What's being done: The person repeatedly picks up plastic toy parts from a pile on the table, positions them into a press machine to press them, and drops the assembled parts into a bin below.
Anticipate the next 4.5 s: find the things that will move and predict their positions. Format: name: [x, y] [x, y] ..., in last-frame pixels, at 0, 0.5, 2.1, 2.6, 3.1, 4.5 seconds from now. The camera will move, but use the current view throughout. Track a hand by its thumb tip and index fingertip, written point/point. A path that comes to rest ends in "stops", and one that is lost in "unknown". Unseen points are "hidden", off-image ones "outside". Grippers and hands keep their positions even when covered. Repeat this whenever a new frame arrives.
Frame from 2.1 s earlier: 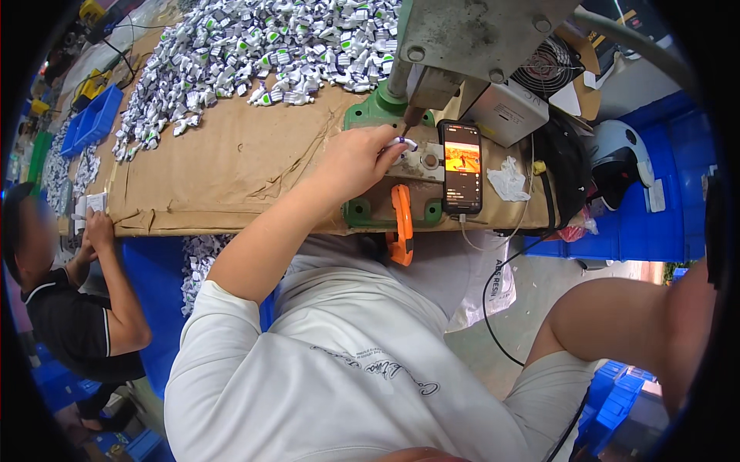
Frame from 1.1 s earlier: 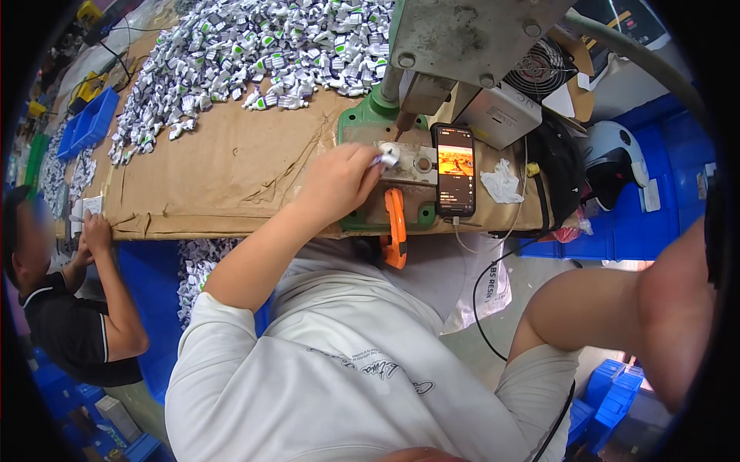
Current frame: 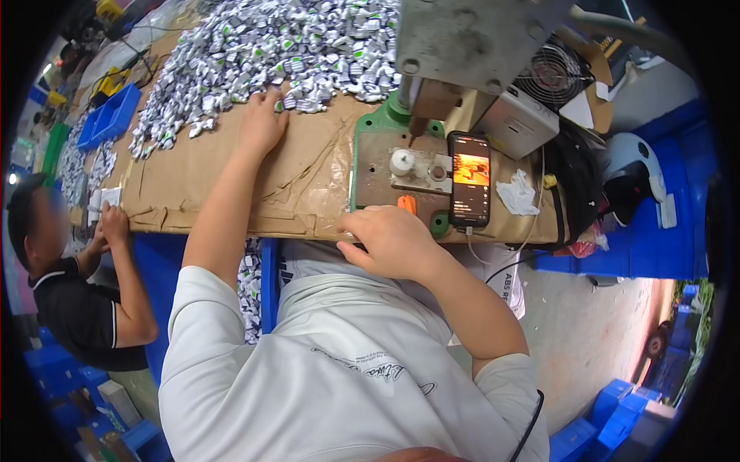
metal press lever with red knob: [630, 33] [630, 33] hidden hidden hidden [649, 49]
white and purple toy part: hidden [289, 112] [413, 153] [413, 155] [398, 161] hidden
left hand: [284, 112]/[278, 97] [290, 113]/[290, 111] [414, 159]/[398, 158] [414, 160]/[406, 159] [387, 172]/[389, 157] [319, 139]/[312, 137]

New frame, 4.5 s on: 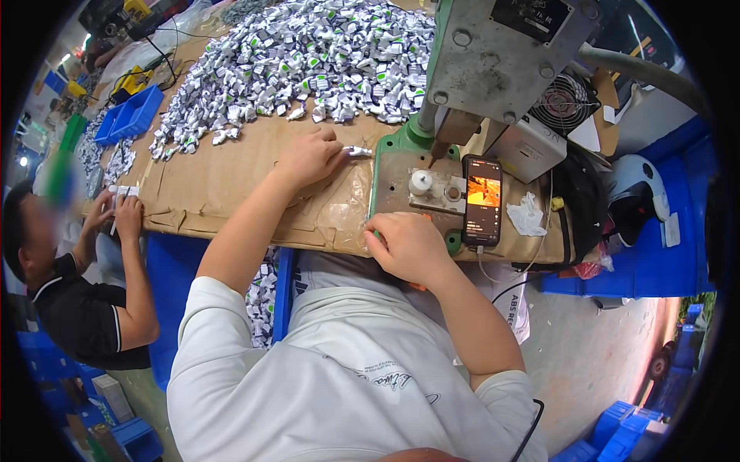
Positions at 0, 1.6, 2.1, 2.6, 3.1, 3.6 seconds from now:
white and purple toy part: [357, 151] [430, 174] [428, 175] [400, 206] hidden hidden
left hand: [340, 156]/[333, 154] [429, 178]/[415, 178] [428, 184]/[417, 174] [390, 214]/[394, 200] [266, 250]/[264, 240] [314, 120]/[323, 109]

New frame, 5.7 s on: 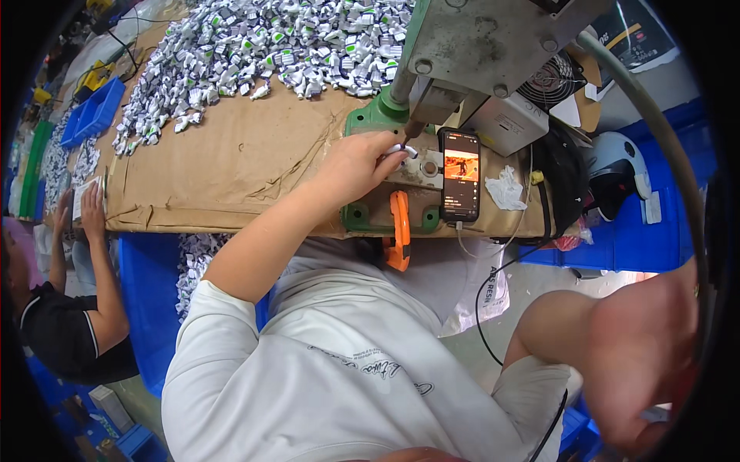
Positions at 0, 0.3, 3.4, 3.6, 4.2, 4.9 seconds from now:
metal press lever with red knob: hidden [661, 59] [683, 156] [664, 64] stops
white and purple toy part: [404, 150] [357, 198] hidden hidden hidden hidden
white and purple toy part: hidden hidden [404, 150] [374, 195] hidden hidden
left hand: [400, 156]/[392, 150] [352, 205]/[352, 193] [409, 162]/[393, 154] [359, 202]/[364, 189] [228, 236]/[220, 226] [277, 125]/[268, 109]

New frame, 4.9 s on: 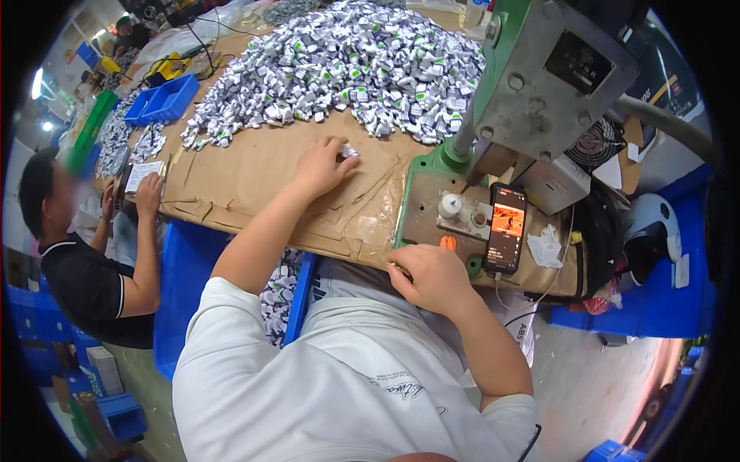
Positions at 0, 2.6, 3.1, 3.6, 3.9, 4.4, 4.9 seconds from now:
white and purple toy part: [348, 151] [460, 199] [459, 199] [430, 222] [291, 261] hidden hidden
white and purple toy part: hidden [371, 161] [371, 161] [371, 161] [371, 161] [370, 161] [387, 174]
left hand: [345, 156]/[338, 140] [458, 202]/[444, 199] [457, 208]/[449, 196] [422, 229]/[422, 214] [294, 259]/[290, 252] [358, 167]/[365, 154] [389, 171]/[387, 167]

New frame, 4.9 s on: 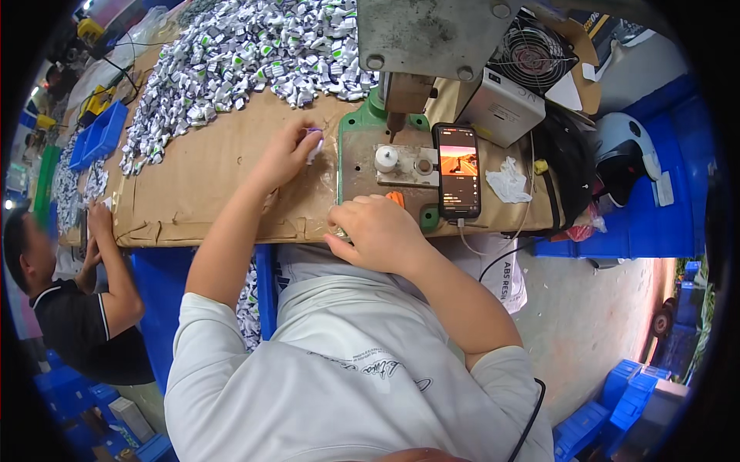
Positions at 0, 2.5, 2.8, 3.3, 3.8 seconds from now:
white and purple toy part: [313, 143] [364, 199] hidden hidden hidden
left hand: [319, 139]/[317, 136] [358, 209]/[356, 195] [254, 277]/[248, 271] [311, 97]/[302, 85] [310, 111]/[312, 104]

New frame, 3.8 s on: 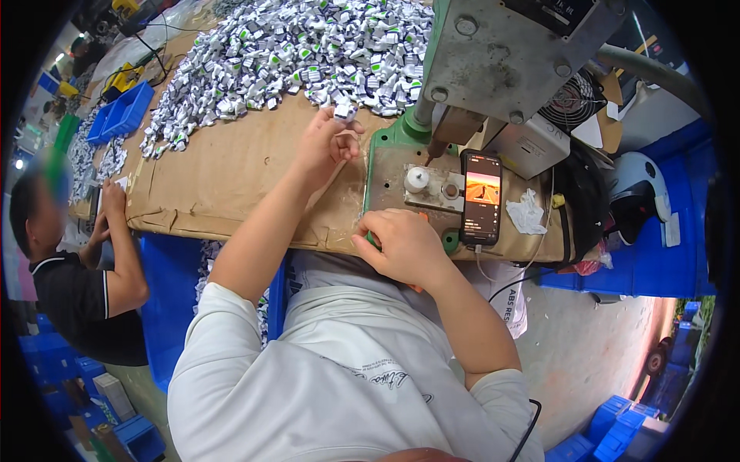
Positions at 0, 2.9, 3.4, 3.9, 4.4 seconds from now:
white and purple toy part: [345, 113] [378, 185] hidden hidden hidden
white and purple toy part: hidden hidden hidden [323, 103] [354, 136]
left hand: [344, 122]/[346, 114] [380, 193]/[381, 189] [266, 267]/[256, 268] [319, 102]/[310, 107] [345, 129]/[349, 125]

